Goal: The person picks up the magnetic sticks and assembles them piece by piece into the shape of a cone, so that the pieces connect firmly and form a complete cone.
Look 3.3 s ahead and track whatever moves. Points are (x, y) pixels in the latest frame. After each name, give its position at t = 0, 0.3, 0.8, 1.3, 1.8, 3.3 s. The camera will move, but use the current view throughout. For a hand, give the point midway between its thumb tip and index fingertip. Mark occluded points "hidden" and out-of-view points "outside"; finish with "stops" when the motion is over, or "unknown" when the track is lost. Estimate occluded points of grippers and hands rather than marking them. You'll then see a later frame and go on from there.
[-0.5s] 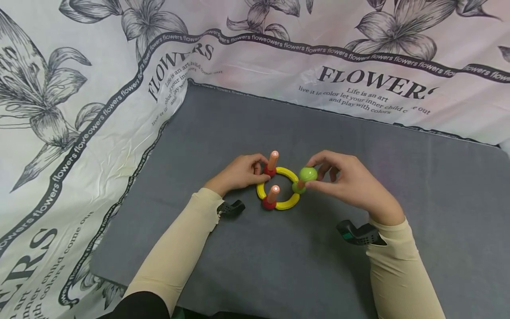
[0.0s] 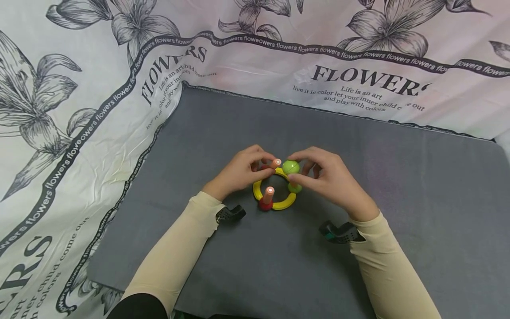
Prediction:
orange magnetic stick: (269, 195) (269, 195) (269, 195) (271, 188) (271, 186) (284, 187)
left hand: (279, 168) (280, 169) (272, 177) (273, 192) (276, 188) (290, 192)

